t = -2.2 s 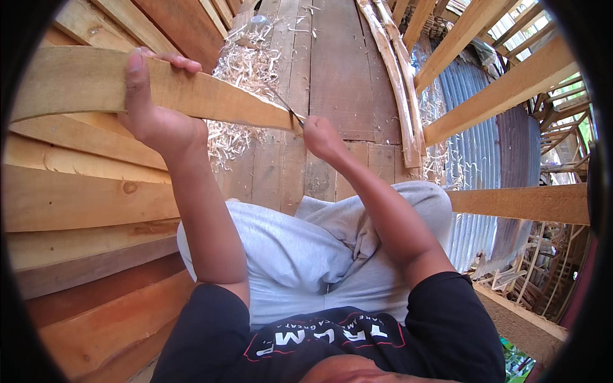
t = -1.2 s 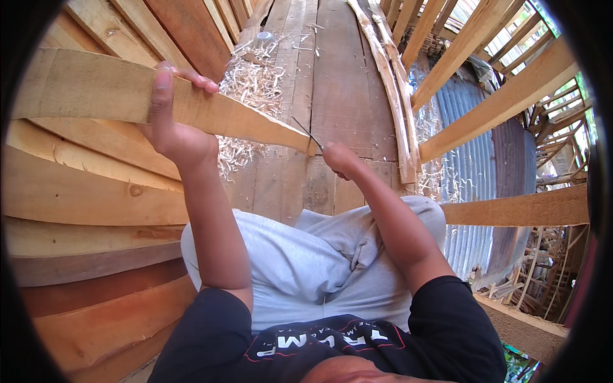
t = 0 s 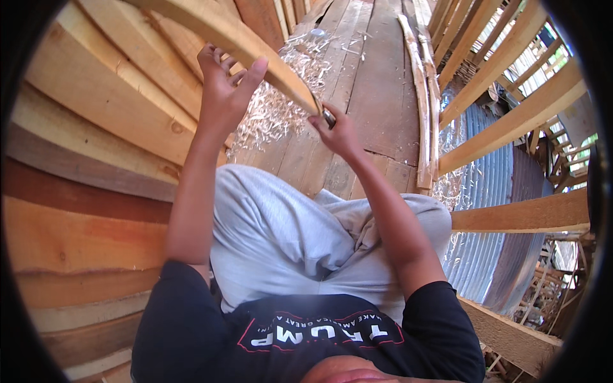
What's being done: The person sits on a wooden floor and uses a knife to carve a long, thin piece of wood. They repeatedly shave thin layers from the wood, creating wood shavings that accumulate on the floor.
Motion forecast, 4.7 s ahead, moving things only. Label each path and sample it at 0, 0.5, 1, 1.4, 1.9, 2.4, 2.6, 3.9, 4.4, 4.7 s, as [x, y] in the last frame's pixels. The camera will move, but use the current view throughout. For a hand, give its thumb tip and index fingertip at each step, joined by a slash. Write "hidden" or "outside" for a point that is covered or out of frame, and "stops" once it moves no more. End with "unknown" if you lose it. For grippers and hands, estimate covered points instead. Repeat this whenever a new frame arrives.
long wooden plank with bark: [251, 50] [294, 67] [297, 44] [299, 44] [303, 24] [309, 7] [305, 6] [251, 52] [261, 39] [267, 39]
carving knife: [323, 112] [335, 116] [337, 114] [337, 114] [340, 114] [345, 108] [340, 107] [328, 115] [331, 114] [365, 88]
left hand: [260, 60]/[225, 40] [191, 241]/[191, 229] [223, 244]/[215, 226] [226, 240]/[218, 223] [195, 242]/[195, 224] [141, 222]/[139, 200] [138, 224]/[131, 204] [190, 85]/[173, 55] outside [259, 4]/outside
right hand: [312, 119]/[322, 111] [323, 117]/[328, 121] [324, 113]/[332, 126] [326, 118]/[330, 123] [327, 113]/[337, 129] [331, 108]/[345, 120] [330, 109]/[342, 123] [320, 122]/[326, 129] [325, 118]/[329, 130] [369, 101]/[367, 108]

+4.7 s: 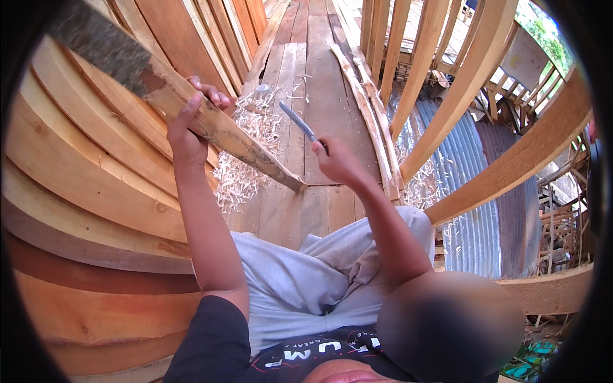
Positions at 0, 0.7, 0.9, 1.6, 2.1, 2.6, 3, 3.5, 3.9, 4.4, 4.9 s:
long wooden plank with bark: [211, 123] [234, 131] [242, 126] [223, 138] [220, 145] [213, 150] [211, 150] [201, 153] [194, 153] [204, 152] [209, 149]
carving knife: [308, 132] [290, 143] [293, 150] [293, 155] [283, 155] [287, 153] [281, 153] [269, 154] [262, 155] [276, 152] [295, 153]
left hand: [196, 95]/[198, 82] [204, 119]/[203, 113] [212, 117]/[212, 110] [204, 117]/[177, 111] [211, 145]/[199, 135] [201, 145]/[186, 139] [197, 145]/[181, 140] [194, 143]/[179, 140] [195, 144]/[178, 139] stops
right hand: [314, 143]/[316, 148] [300, 153]/[303, 155] [296, 160]/[301, 168] [305, 154]/[303, 175] [293, 151]/[295, 170] [298, 154]/[302, 170] [292, 153]/[294, 169] [286, 154]/[288, 167] [279, 151]/[283, 166] [287, 151]/[291, 168] [306, 149]/[310, 163]

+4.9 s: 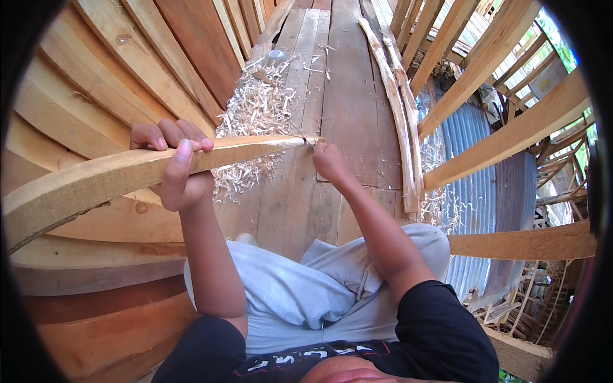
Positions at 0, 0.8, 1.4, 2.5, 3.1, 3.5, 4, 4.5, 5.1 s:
long wooden plank with bark: [196, 156] [193, 159] [190, 161] [187, 160] [188, 158] [187, 159] [190, 156] [185, 161] [194, 158]
carving knife: [306, 141] [297, 141] [277, 145] [274, 143] [293, 140] [283, 143] [293, 141] [308, 141] [297, 140]
left hand: [182, 145]/[157, 138] [181, 148]/[157, 139] [180, 155]/[156, 146] [175, 154]/[155, 146] [173, 155]/[157, 142] [172, 161]/[155, 145] [180, 156]/[160, 138] [185, 159]/[161, 140] [181, 161]/[161, 143]
right hand: [320, 139]/[321, 154] [310, 136]/[309, 153] [299, 142]/[301, 157] [294, 141]/[295, 158] [301, 143]/[303, 158] [295, 139]/[297, 160] [302, 137]/[303, 156] [322, 143]/[323, 155] [309, 138]/[310, 156]

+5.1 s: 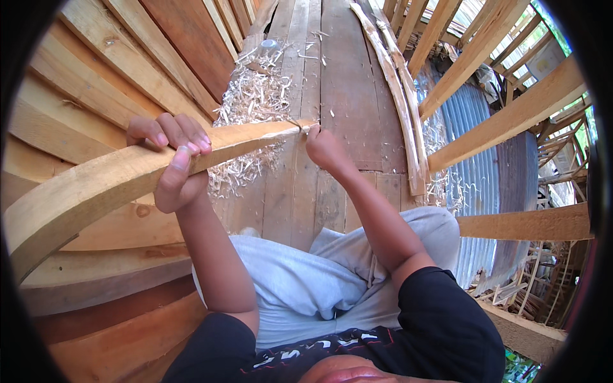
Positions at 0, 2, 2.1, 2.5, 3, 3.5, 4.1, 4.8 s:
long wooden plank with bark: [196, 151] [187, 154] [187, 153] [190, 151] [193, 150] [192, 146] [191, 192] [171, 205]
carving knife: [302, 128] [314, 121] [313, 121] [315, 122] [317, 114] [352, 122] [313, 134] [352, 124]
left hand: [182, 156]/[159, 139] [184, 154]/[160, 137] [183, 155]/[160, 138] [179, 155]/[160, 138] [182, 155]/[156, 137] [181, 147]/[156, 131] [138, 221]/[99, 172] [121, 232]/[87, 182]
right hand: [314, 125]/[315, 144] [311, 122]/[319, 141] [311, 124]/[318, 141] [323, 121]/[322, 142] [329, 117]/[324, 128] [347, 132]/[352, 132] [321, 143]/[321, 139] [349, 136]/[354, 132]

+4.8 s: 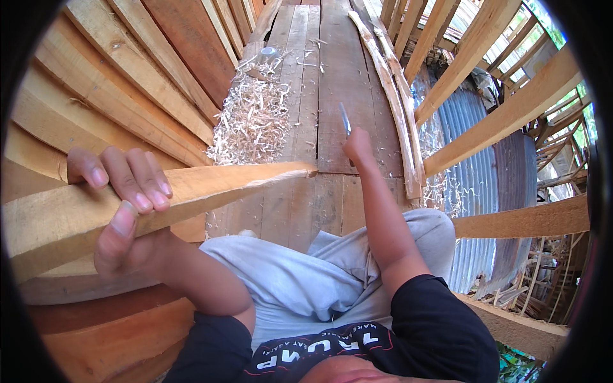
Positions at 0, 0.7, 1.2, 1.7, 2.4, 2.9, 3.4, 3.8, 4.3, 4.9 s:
long wooden plank with bark: [172, 194] [164, 191] [165, 190] [160, 190] [163, 187] [156, 191] [157, 190] [161, 192] [157, 200] [166, 137]
carving knife: [348, 129] [352, 138] [352, 138] [348, 133] [319, 134] [317, 141] [314, 143] [316, 140] [338, 119] [325, 148]
left hand: [125, 216]/[96, 170] [122, 205]/[99, 159] [131, 199]/[106, 156] [126, 197]/[101, 149] [130, 193]/[105, 143] [122, 204]/[100, 159] [118, 210]/[97, 162] [120, 201]/[102, 155] [143, 185]/[121, 148] [217, 110]/[190, 108]
right hand: [344, 141]/[349, 138] [309, 157]/[306, 157] [384, 121]/[388, 120] [345, 141]/[352, 135] [319, 144]/[319, 147] [314, 154]/[317, 136] [311, 155]/[310, 149] [313, 151]/[314, 147] [334, 130]/[336, 134] [328, 157]/[331, 162]

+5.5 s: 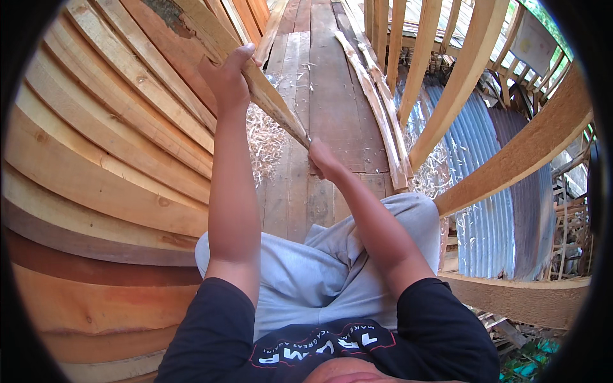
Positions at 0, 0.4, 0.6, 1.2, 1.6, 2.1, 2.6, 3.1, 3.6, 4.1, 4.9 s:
long wooden plank with bark: [244, 69] [262, 64] [267, 64] [272, 64] [275, 67] [276, 69] [276, 71] [269, 75] [273, 76] [280, 86] [283, 87]
carving knife: [309, 140] [306, 119] [312, 127] [318, 143] [320, 148] [305, 113] [317, 139] [309, 131] [303, 117] stops
left hand: [248, 46]/[239, 42] [260, 29]/[253, 28] [265, 23]/[258, 22] [269, 19]/[258, 18] [270, 18]/[260, 15] [271, 18]/[261, 17] [270, 20]/[257, 17] [257, 25]/[243, 24] [264, 21]/[248, 19] [261, 18]/[241, 15] [272, 16]/[253, 9]
right hand: [316, 140]/[313, 159] [311, 128]/[314, 138] [313, 131]/[317, 134] [318, 146]/[317, 154] [320, 147]/[320, 161] [311, 125]/[309, 141] [320, 143]/[317, 157] [312, 132]/[313, 151] [310, 134]/[309, 146] [309, 132]/[309, 146] [313, 137]/[315, 148]

